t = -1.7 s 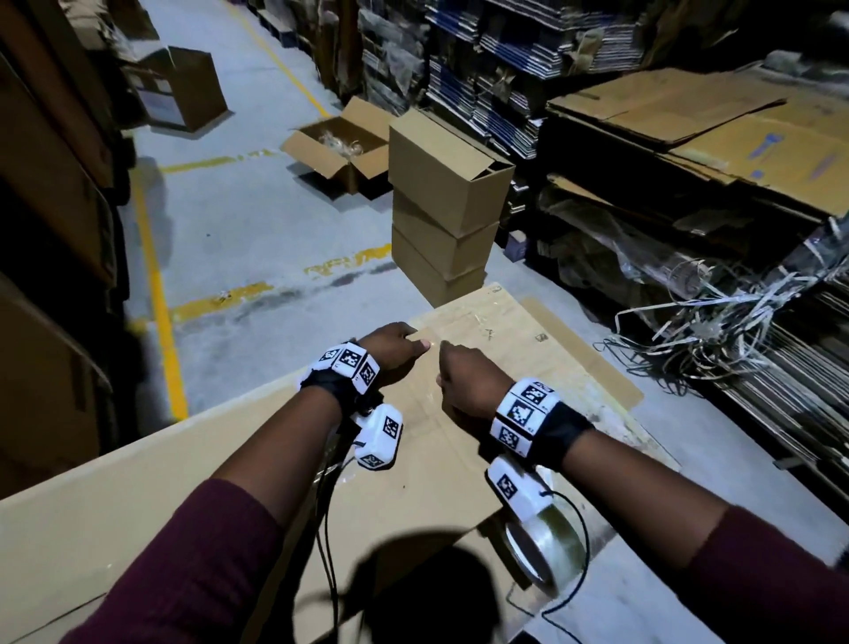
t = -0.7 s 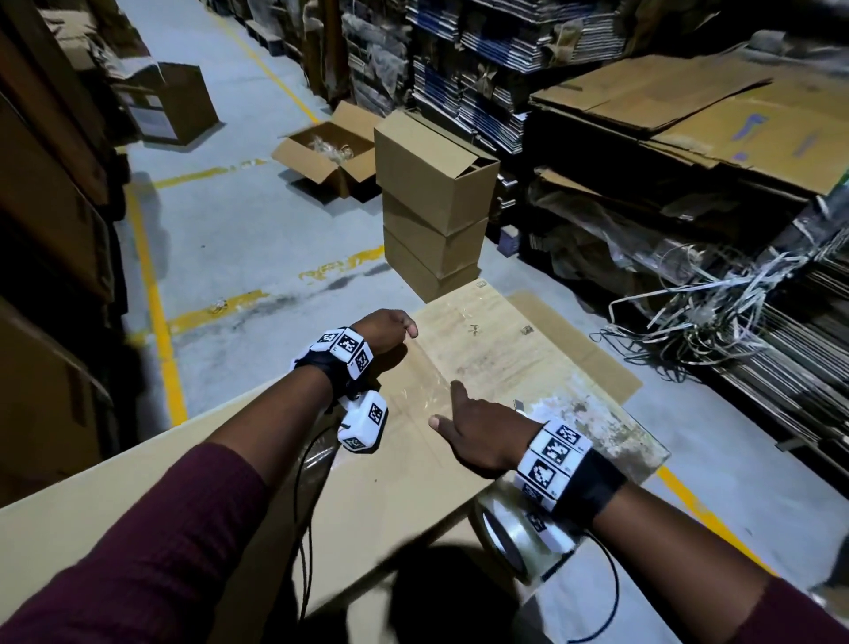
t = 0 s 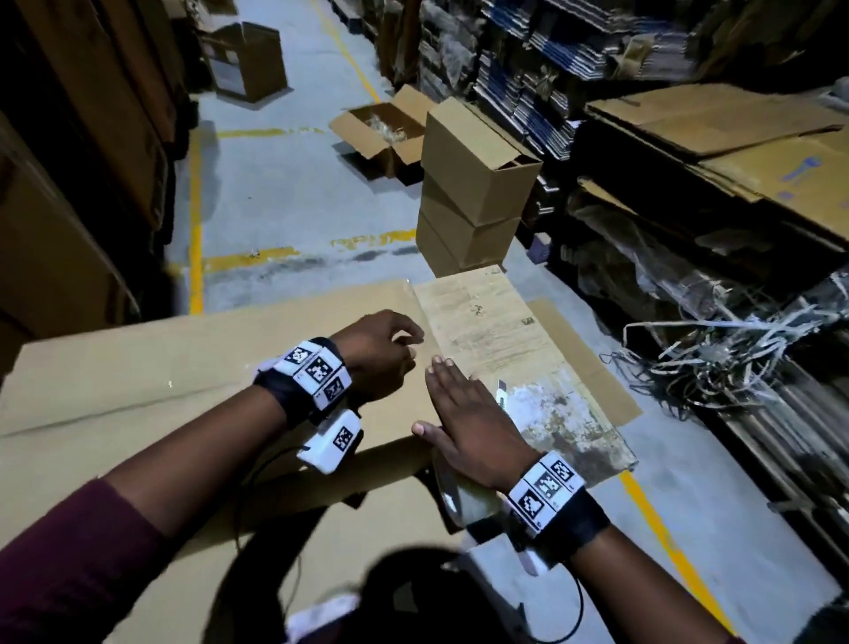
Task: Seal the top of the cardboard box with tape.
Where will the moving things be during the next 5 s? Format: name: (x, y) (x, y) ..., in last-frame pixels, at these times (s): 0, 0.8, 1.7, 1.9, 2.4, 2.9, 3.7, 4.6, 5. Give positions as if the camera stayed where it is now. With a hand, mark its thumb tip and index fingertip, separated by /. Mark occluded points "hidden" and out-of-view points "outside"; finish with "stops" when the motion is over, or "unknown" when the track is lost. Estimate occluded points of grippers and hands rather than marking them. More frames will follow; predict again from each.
roll of clear packing tape: (464, 494) (458, 470) (466, 505) (466, 506) (466, 501) (467, 508) (490, 506) (523, 474) (497, 475)
white utility knife: (501, 396) hidden (520, 355) (548, 400) (537, 419) (554, 411) (532, 395) hidden hidden
left hand: (413, 351)/(423, 341) (489, 457)/(459, 459) (486, 440)/(494, 462) (486, 440)/(493, 462) (484, 439)/(493, 464) (484, 444)/(492, 467) (513, 465)/(510, 464) (549, 421)/(506, 425) (504, 442)/(488, 432)
right hand: (416, 420)/(427, 367) (465, 403)/(449, 379) (541, 377)/(529, 368) (559, 392)/(537, 385) (531, 405)/(526, 407) (561, 402)/(556, 397) (540, 415)/(539, 398) (526, 381)/(525, 380) (484, 418)/(488, 421)

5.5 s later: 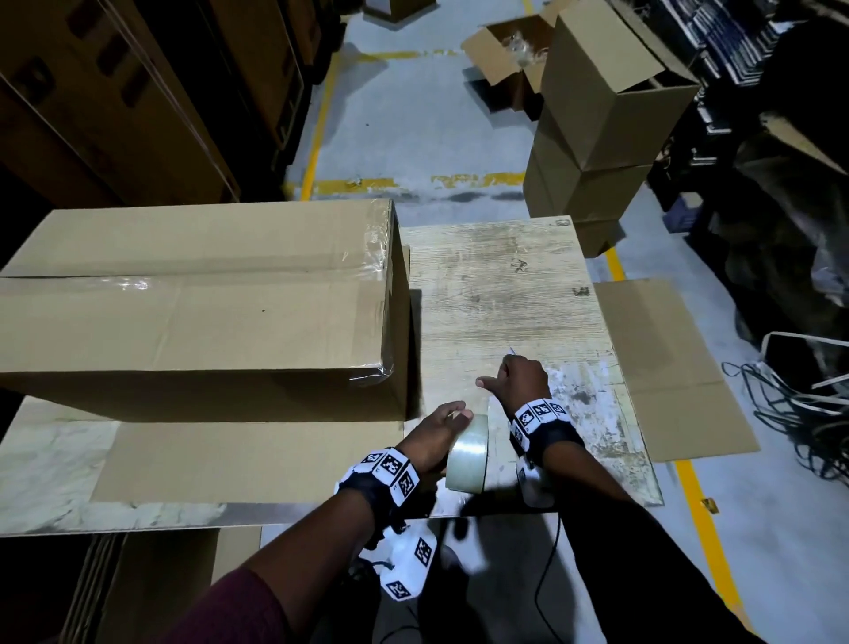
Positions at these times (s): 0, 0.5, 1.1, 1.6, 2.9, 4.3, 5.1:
long brown cardboard box: (206, 313) (206, 313) (206, 313) (206, 313) (206, 313) (244, 291) (216, 295)
left hand: (474, 411)/(471, 409) (462, 429)/(473, 419) (355, 344)/(358, 343) (366, 401)/(361, 380) (368, 371)/(368, 353) (202, 436)/(216, 405) (102, 339)/(37, 288)
right hand: (477, 381)/(505, 383) (447, 327)/(444, 327) (384, 374)/(383, 367) (385, 405)/(388, 382) (383, 387)/(385, 381) (333, 310)/(361, 290) (176, 438)/(141, 363)

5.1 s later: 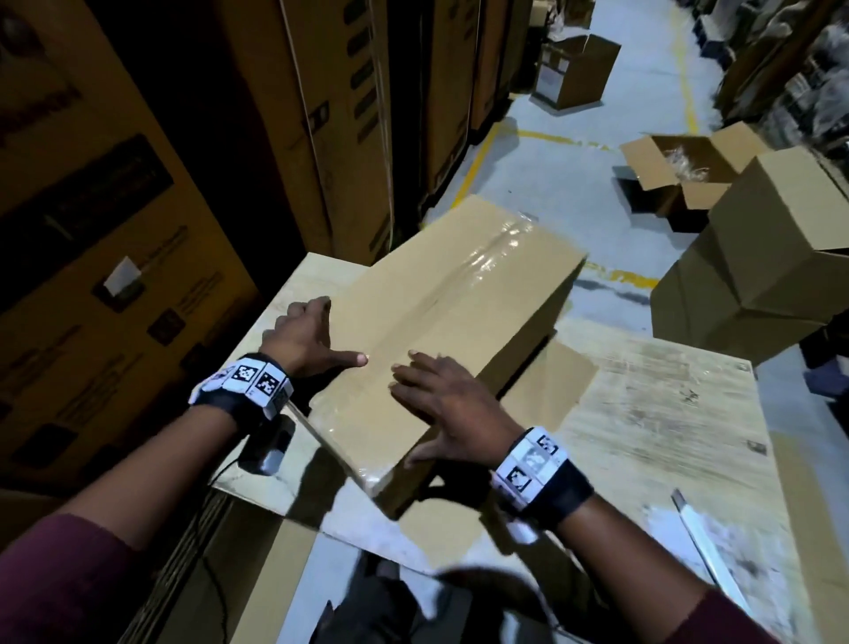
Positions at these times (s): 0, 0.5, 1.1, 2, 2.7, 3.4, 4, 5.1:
long brown cardboard box: (438, 343) (421, 344) (410, 338) (350, 345) (372, 337) stops
roll of clear packing tape: (615, 571) (615, 571) (615, 571) hidden (642, 533) (742, 561) (813, 498) (546, 303)
left hand: (365, 358)/(323, 298) (327, 329)/(322, 279) (386, 380)/(409, 298) (518, 389)/(512, 346) (620, 509)/(607, 553) (686, 494)/(684, 508) (733, 412)/(718, 412) (522, 237)/(513, 244)
right hand: (410, 471)/(395, 392) (410, 312)/(423, 287) (515, 275)/(542, 253) (557, 356)/(540, 380) (631, 551)/(655, 546) (741, 603)/(768, 574) (808, 551)/(847, 517) (528, 281)/(547, 301)

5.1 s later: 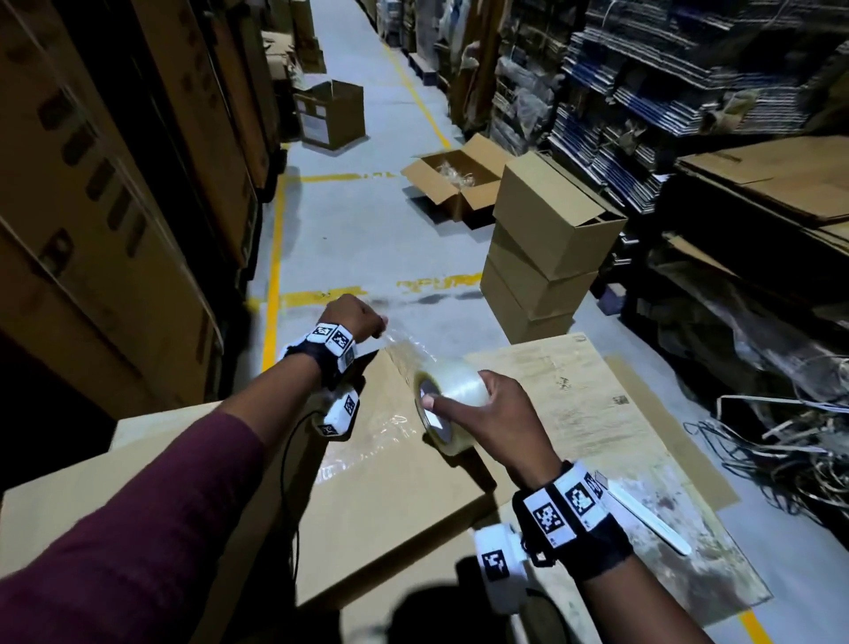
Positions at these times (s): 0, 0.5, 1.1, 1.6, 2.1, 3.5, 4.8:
roll of clear packing tape: (451, 404) (458, 396) (463, 397) (509, 460) (518, 539) (506, 588) (506, 588)
left hand: (384, 325)/(379, 335) (403, 341)/(388, 351) (404, 334)/(395, 348) (416, 340)/(393, 353) (410, 343)/(390, 350) (419, 360)/(410, 368) (427, 383)/(413, 352)
right hand: (429, 398)/(451, 399) (439, 388)/(458, 392) (443, 382)/(466, 392) (510, 404)/(541, 451) (511, 496)/(550, 536) (456, 429)/(452, 426) (454, 535)/(457, 453)

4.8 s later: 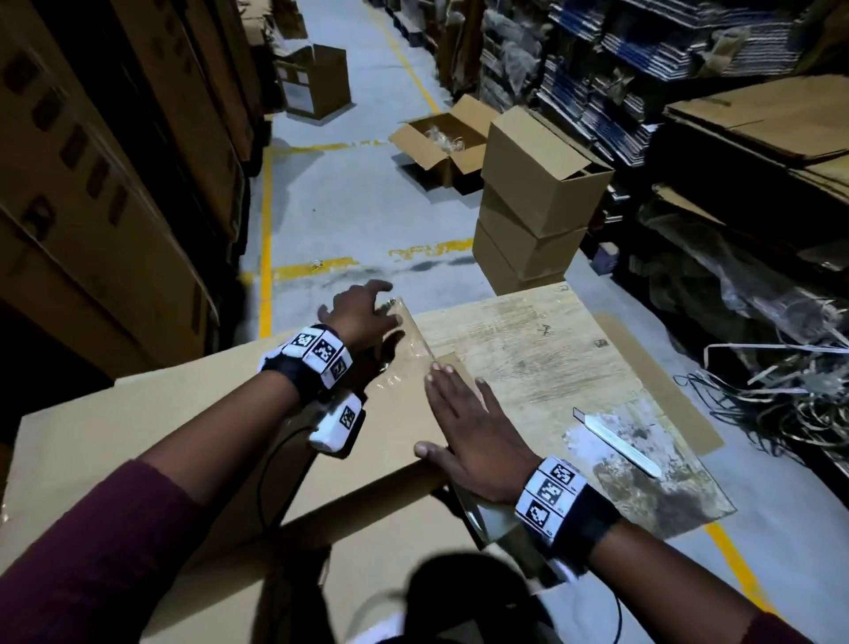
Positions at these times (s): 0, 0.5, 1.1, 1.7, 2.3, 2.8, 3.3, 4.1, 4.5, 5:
roll of clear packing tape: (480, 511) (481, 495) (473, 497) (498, 532) (505, 538) (512, 548) (528, 560) (612, 502) (613, 525) (605, 520)
white utility knife: (618, 444) (594, 425) (562, 400) (558, 429) (546, 457) (547, 453) (539, 446) hidden hidden (616, 433)
left hand: (401, 318)/(388, 291) (486, 446)/(452, 492) (496, 466)/(473, 460) (522, 474)/(523, 485) (526, 481)/(525, 491) (520, 491)/(532, 503) (540, 502)/(544, 508) (634, 486)/(627, 461) (621, 485)/(600, 491) (592, 478)/(591, 481)
right hand: (421, 444)/(429, 377) (551, 415)/(556, 399) (566, 413)/(560, 412) (564, 430)/(540, 422) (552, 445)/(525, 448) (562, 456)/(550, 443) (561, 450)/(547, 442) (619, 448)/(619, 447) (598, 447)/(602, 449) (565, 462)/(580, 447)

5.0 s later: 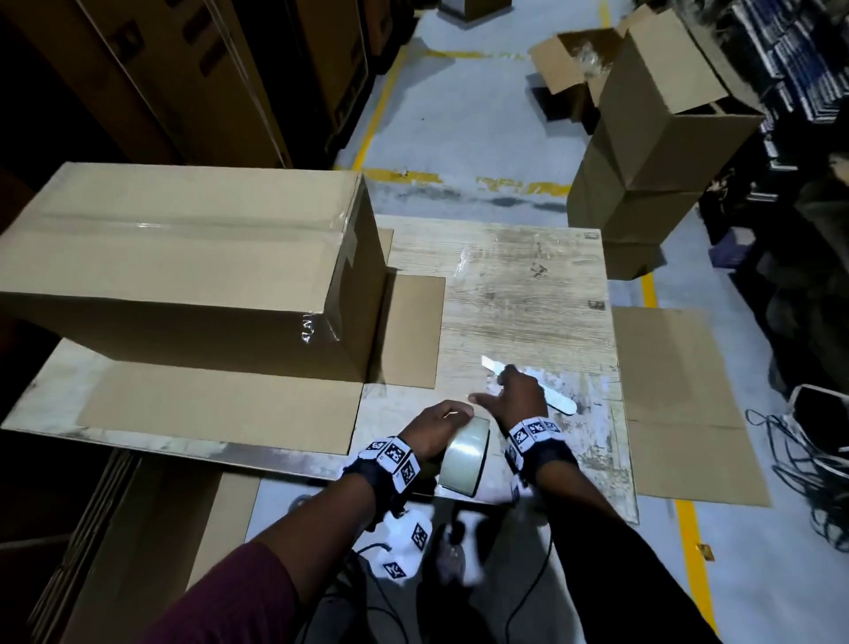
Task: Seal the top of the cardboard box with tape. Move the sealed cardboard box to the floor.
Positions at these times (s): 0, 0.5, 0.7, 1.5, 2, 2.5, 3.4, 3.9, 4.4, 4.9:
long brown cardboard box: (199, 270) (199, 270) (199, 270) (199, 270) (192, 267) (203, 256) (215, 187) (193, 179) (263, 242) (248, 229)
left hand: (471, 412)/(471, 415) (363, 331)/(371, 334) (295, 278)/(298, 279) (328, 327)/(309, 285) (311, 314)/(298, 284) (277, 193)/(274, 169) (217, 260)/(252, 206) outside/(257, 1) (362, 127)/(368, 69) (265, 189)/(262, 124)
right hand: (471, 396)/(496, 390) (450, 318)/(449, 317) (350, 280)/(348, 272) (345, 341)/(338, 335) (320, 195)/(349, 152) (350, 174)/(364, 199) (365, 234)/(363, 256) (369, 242)/(382, 237) (388, 280)/(388, 235) (334, 189)/(358, 149)

